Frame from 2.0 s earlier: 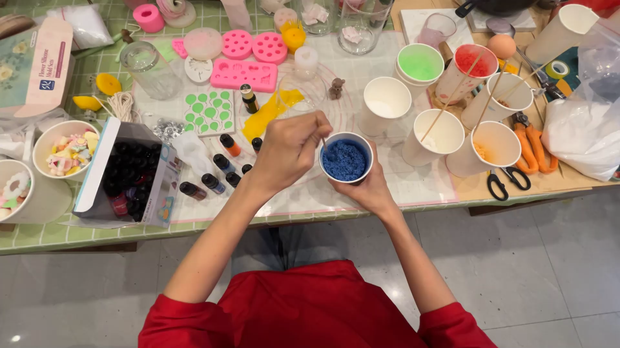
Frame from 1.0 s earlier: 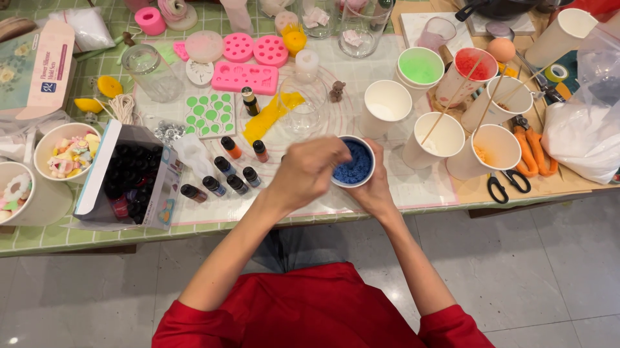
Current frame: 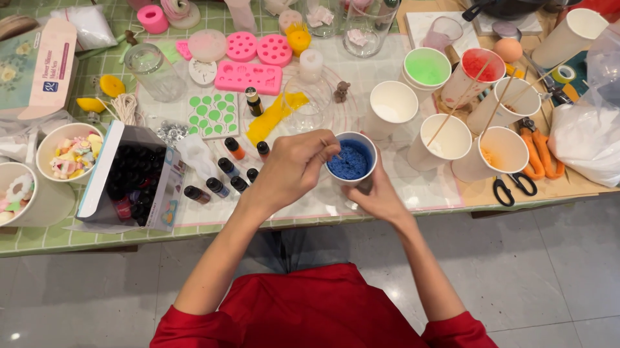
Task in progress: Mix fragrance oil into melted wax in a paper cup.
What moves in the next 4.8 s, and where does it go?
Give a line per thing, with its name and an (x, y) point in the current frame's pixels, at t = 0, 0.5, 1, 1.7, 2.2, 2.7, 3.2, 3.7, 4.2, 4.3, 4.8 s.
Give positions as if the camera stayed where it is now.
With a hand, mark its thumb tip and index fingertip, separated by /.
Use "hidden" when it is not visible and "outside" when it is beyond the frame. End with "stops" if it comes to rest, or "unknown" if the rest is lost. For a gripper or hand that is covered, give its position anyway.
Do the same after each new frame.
paper cup of blue wax: (351, 159) (364, 164) (359, 152) (368, 165) (365, 166) (362, 161) (361, 160) (359, 159) (364, 166) (365, 165) (361, 161)
wooden stirring stick: (337, 155) (345, 156) (345, 157) (344, 159) (345, 162) hidden hidden hidden (382, 140) (382, 137) (381, 119)
left hand: (334, 149)/(334, 147) (335, 155)/(335, 154) (333, 157)/(335, 155) (330, 160)/(331, 160) (338, 168)/(336, 165) (354, 169)/(357, 164) (363, 156)/(363, 152) (360, 130)/(355, 130) (383, 151)/(377, 147) (394, 139)/(386, 135) (387, 114)/(381, 110)
right hand: (343, 189)/(361, 136) (343, 172)/(375, 141) (343, 166)/(371, 134) (344, 180)/(378, 144) (345, 171)/(376, 141) (342, 174)/(370, 140) (340, 178)/(362, 144) (337, 179)/(359, 143) (340, 182)/(358, 151) stops

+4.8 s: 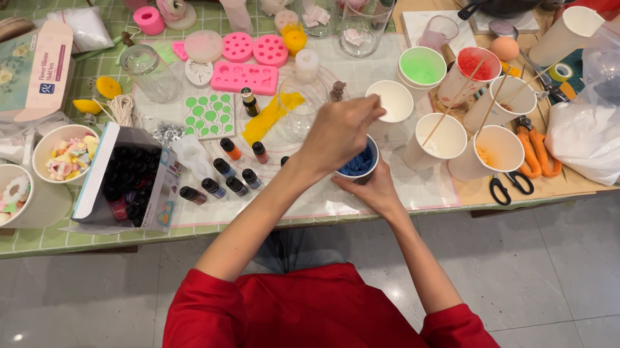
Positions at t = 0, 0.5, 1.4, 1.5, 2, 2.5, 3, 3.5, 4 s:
wooden stirring stick: (374, 119) (373, 101) (385, 128) hidden hidden hidden hidden hidden (363, 112)
left hand: (380, 114)/(374, 109) (373, 115)/(369, 109) (387, 141)/(379, 140) (381, 119)/(378, 119) (395, 123)/(394, 114) (391, 121)/(385, 120) (366, 139)/(356, 147) (383, 106)/(381, 106) (364, 127)/(358, 126)

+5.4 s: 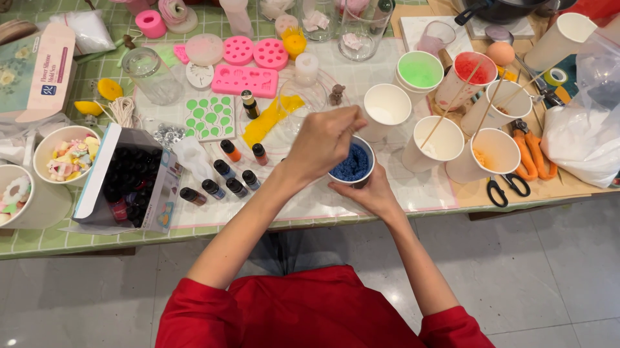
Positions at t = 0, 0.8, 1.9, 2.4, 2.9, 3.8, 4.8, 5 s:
wooden stirring stick: hidden hidden (361, 116) (345, 115) (329, 115) (334, 115) (360, 95) (365, 91)
left hand: (357, 122)/(352, 125) (364, 132)/(356, 136) (363, 128)/(353, 130) (370, 125)/(367, 122) (340, 102)/(331, 114) (342, 102)/(337, 111) (411, 127)/(405, 126) (367, 101)/(369, 92)

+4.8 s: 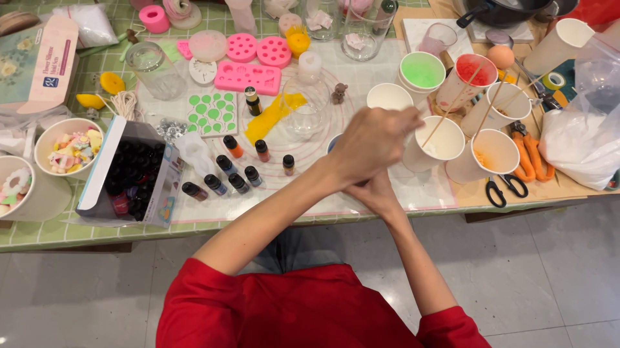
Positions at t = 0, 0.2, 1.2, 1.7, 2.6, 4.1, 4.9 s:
paper cup of blue wax: (347, 159) (353, 162) (355, 156) (354, 157) (355, 160) (360, 168) (351, 164)
wooden stirring stick: (366, 95) (371, 91) (362, 136) (360, 121) (370, 126) hidden hidden
left hand: (416, 128)/(410, 127) (373, 101)/(376, 92) (367, 119)/(363, 131) (366, 127)/(358, 133) (372, 136)/(363, 137) (388, 158)/(381, 153) (357, 141)/(353, 142)
right hand: (340, 184)/(351, 154) (333, 183)/(346, 155) (333, 176)/(355, 145) (333, 177)/(355, 144) (332, 179)/(352, 147) (339, 185)/(347, 168) (332, 185)/(351, 148)

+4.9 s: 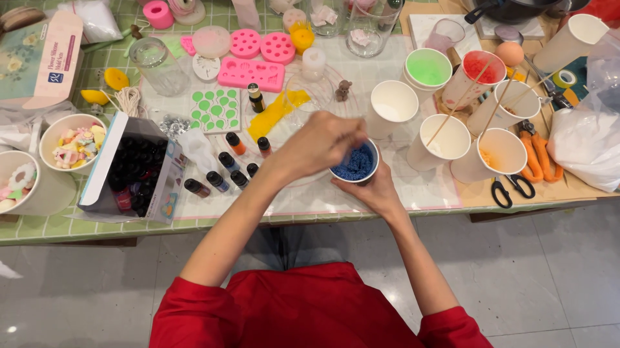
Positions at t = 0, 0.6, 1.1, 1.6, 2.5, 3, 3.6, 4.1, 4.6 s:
wooden stirring stick: hidden hidden hidden (341, 132) hidden hidden (336, 121) (321, 129) (331, 115)
left hand: (360, 138)/(357, 139) (348, 149)/(354, 146) (357, 155)/(355, 153) (345, 121)/(341, 123) (350, 156)/(352, 152) (365, 157)/(370, 146) (340, 107)/(341, 112) (325, 118)/(321, 127) (337, 104)/(330, 113)

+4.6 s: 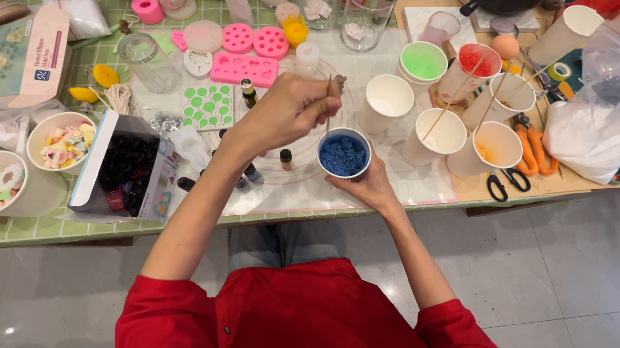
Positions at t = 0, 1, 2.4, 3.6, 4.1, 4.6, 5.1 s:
wooden stirring stick: (328, 111) (326, 121) hidden (303, 113) stops
left hand: (335, 100)/(328, 109) (334, 107)/(328, 110) (382, 100)/(378, 94) (304, 128)/(305, 110) (333, 155)/(350, 136) (333, 161)/(347, 149) (341, 161)/(341, 136)
right hand: (328, 178)/(345, 139) (326, 179)/(343, 140) (328, 179)/(339, 156) (365, 114)/(373, 114) (356, 114)/(358, 106) (362, 111)/(359, 101) (389, 138)/(389, 127)

